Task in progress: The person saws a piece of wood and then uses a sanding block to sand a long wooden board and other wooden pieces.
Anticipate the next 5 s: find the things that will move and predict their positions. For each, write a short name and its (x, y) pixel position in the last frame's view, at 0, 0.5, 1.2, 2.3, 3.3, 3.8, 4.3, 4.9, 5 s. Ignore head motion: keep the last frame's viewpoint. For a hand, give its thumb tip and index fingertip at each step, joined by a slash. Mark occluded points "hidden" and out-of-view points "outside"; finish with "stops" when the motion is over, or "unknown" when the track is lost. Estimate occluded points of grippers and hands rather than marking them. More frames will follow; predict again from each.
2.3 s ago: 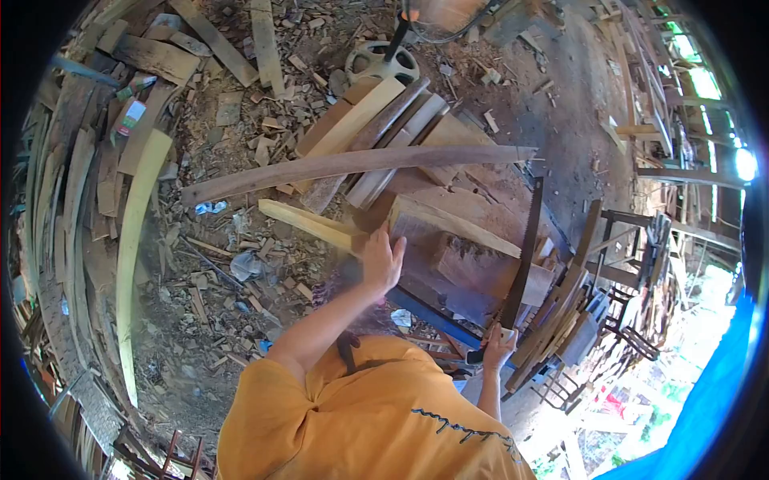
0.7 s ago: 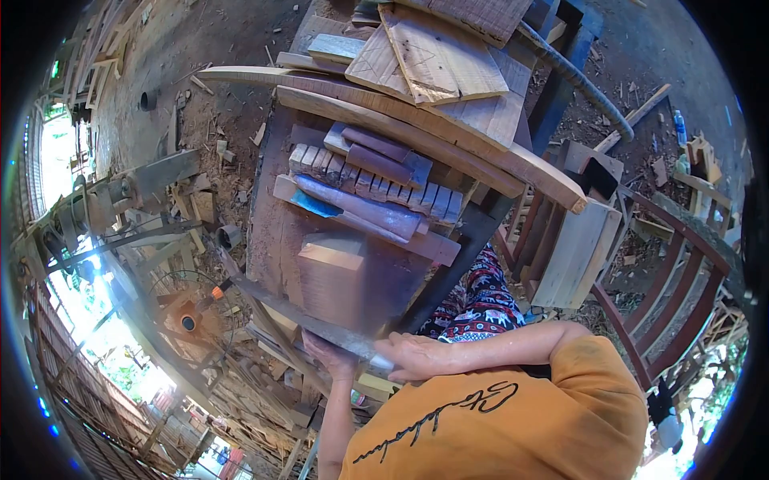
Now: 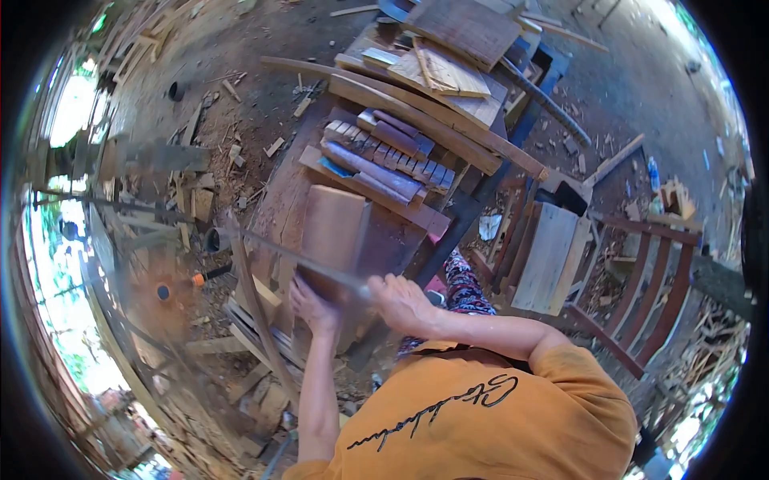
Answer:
hand saw with a pale handle: (306, 263) (327, 274) (314, 271) (320, 279) (334, 286) (341, 288) (353, 291) (338, 281) (317, 272)
left hand: (341, 293)/(293, 273) (294, 261)/(300, 268) (294, 260)/(295, 265) (298, 253)/(296, 257) (306, 265)/(297, 261) stops
right hand: (373, 300)/(379, 289) (366, 294)/(375, 282) (348, 284)/(355, 274) (350, 297)/(356, 283) (374, 313)/(381, 301) (393, 318)/(400, 307) (403, 323)/(411, 311) (386, 310)/(393, 298) (354, 293)/(361, 280)

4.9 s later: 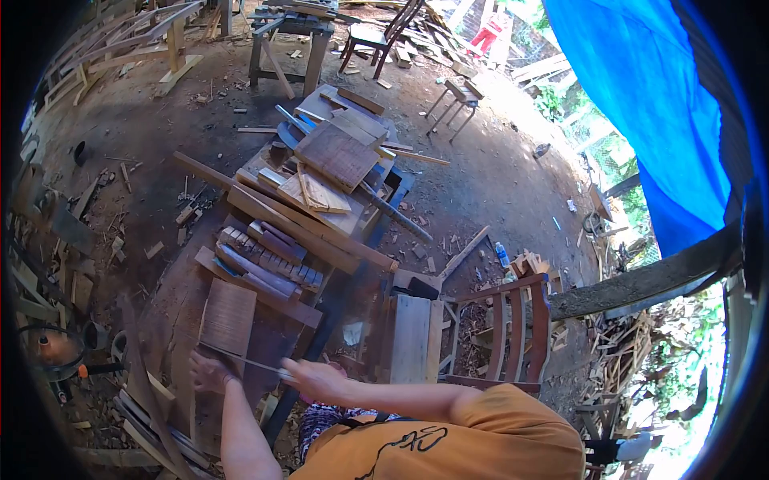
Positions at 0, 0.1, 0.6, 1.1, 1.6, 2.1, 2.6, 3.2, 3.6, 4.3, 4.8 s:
hand saw with a pale handle: (240, 358) (220, 350) (217, 352) (219, 355) (241, 362) (250, 361) (260, 363) (262, 362) (273, 367) (210, 353) (215, 350)
right hand: (286, 380)/(290, 370) (255, 369)/(259, 359) (257, 374)/(262, 364) (259, 372)/(263, 363) (284, 379)/(287, 367) (305, 381)/(306, 371) (318, 385)/(318, 370) (325, 383)/(329, 370) (323, 387)/(327, 375) (252, 368)/(258, 359) (260, 369)/(262, 357)

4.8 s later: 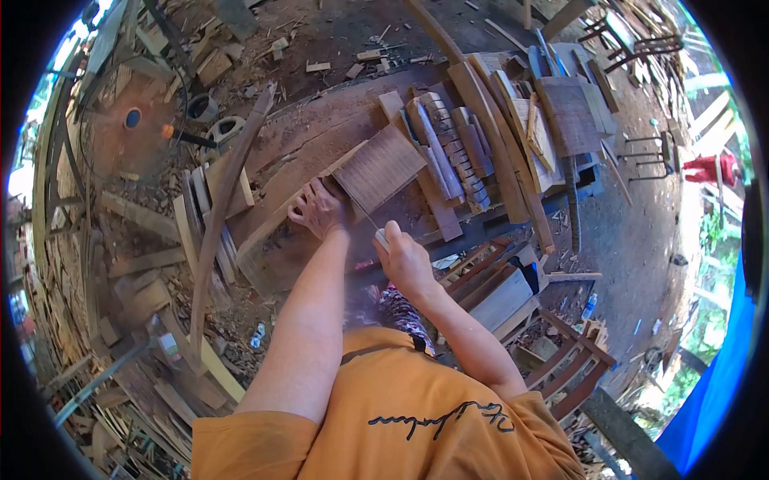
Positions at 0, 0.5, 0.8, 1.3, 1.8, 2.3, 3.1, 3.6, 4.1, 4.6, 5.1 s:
hand saw with a pale handle: (348, 196) (352, 199) (373, 226) (364, 211) (340, 185) (333, 177) (374, 220) (374, 218) (374, 220) (363, 210) (353, 201)
right hand: (381, 245)/(392, 236) (385, 250)/(397, 242) (410, 277)/(423, 267) (400, 262)/(414, 256) (378, 239)/(391, 232) (374, 237)/(388, 230) (427, 296)/(439, 287) (424, 292)/(437, 280) (420, 284)/(435, 278) (411, 276)/(426, 267) (403, 266)/(418, 260)

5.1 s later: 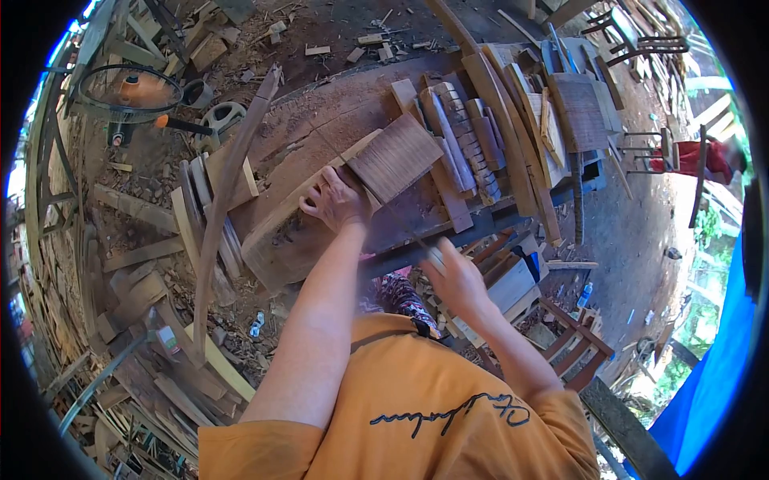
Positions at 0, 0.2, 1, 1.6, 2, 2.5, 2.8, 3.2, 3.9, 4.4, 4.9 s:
hand saw with a pale handle: (373, 194) (372, 191) (376, 195) (371, 188) (373, 198) (375, 200) (378, 204) (345, 168) (371, 167) (354, 157) (374, 174)
thick brown wooden block: (362, 184) (360, 184) (361, 183) (359, 183) (362, 182) (364, 184) (367, 185) (363, 186) (371, 199) (371, 180) (373, 178)
left hand: (338, 171)/(333, 174) (338, 171)/(333, 174) (336, 171)/(332, 174) (334, 175)/(330, 174) (337, 171)/(331, 173) (336, 170)/(332, 174) (338, 174)/(335, 172) (340, 176)/(335, 173) (369, 173)/(361, 174) (350, 168)/(345, 167) (347, 169)/(342, 166)
right hand: (424, 261)/(438, 256) (407, 246)/(420, 239) (411, 240)/(423, 233) (401, 237)/(416, 232) (410, 258)/(426, 249) (434, 273)/(446, 266) (429, 276)/(443, 271) (395, 232)/(409, 226) (399, 243)/(416, 243) (394, 222)/(409, 220) (411, 239)/(426, 235)

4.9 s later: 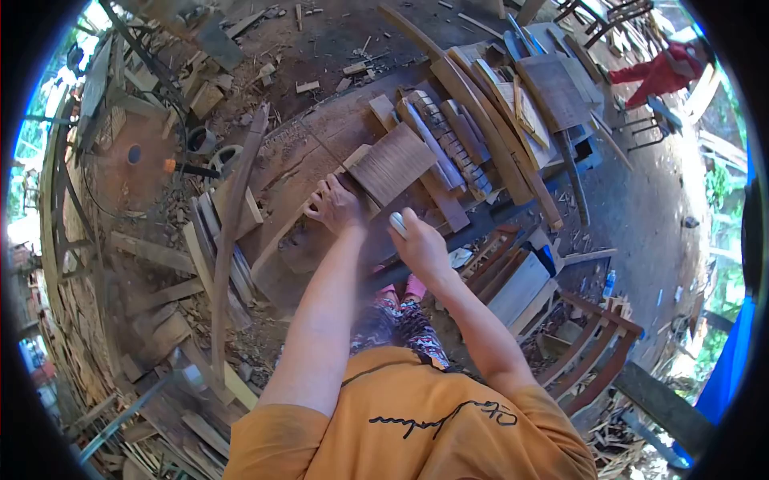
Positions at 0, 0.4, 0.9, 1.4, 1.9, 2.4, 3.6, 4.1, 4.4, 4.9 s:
hand saw with a pale handle: (352, 178) (365, 194) (434, 216) (465, 156) (432, 118) (433, 112) stops
thick brown wooden block: (362, 190) (357, 193) (363, 192) (361, 189) (357, 192) (362, 192) (339, 198) (343, 199) (344, 191) (340, 193)
left hand: (337, 184)/(332, 183) (336, 185)/(331, 186) (355, 171)/(335, 176) (349, 175)/(338, 171) (364, 208)/(326, 181) (366, 219)/(332, 188) (351, 210)/(332, 191) (352, 209)/(324, 182) (345, 194)/(321, 176) (344, 174)/(321, 179)
right hand: (399, 236)/(414, 231) (404, 243)/(414, 237) (469, 304)/(486, 300) (489, 228)/(504, 229) (467, 195)/(481, 173) (430, 176)/(439, 132) (398, 159)/(385, 134) (406, 169)/(386, 136) (432, 174)/(430, 137) (472, 206)/(483, 170)

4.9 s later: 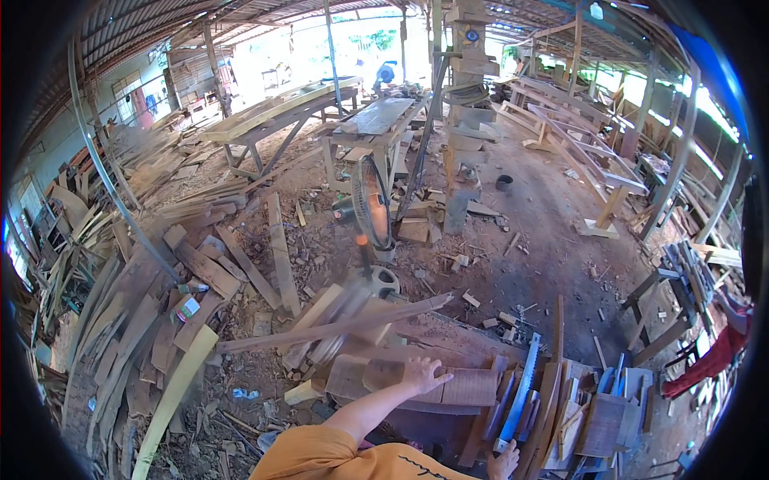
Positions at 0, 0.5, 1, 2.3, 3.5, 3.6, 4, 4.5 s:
thick brown wooden block: (435, 384) (439, 391) (435, 394) (422, 392) stops
long curved dark wooden slat: (339, 328) (339, 328) (339, 328) (339, 328) (338, 334) (341, 334) (338, 335) (350, 339)
left hand: (450, 379)/(436, 368) (451, 384)/(436, 375) (424, 400)/(422, 378) (276, 468)/(274, 464) (289, 347)/(286, 330) (289, 347)/(286, 331) (295, 338)/(297, 321) (299, 339)/(306, 321)
right hand: (485, 458)/(513, 444) (487, 452)/(512, 441) (492, 453)/(517, 443) (349, 374)/(352, 367) (384, 369)/(391, 364) stops

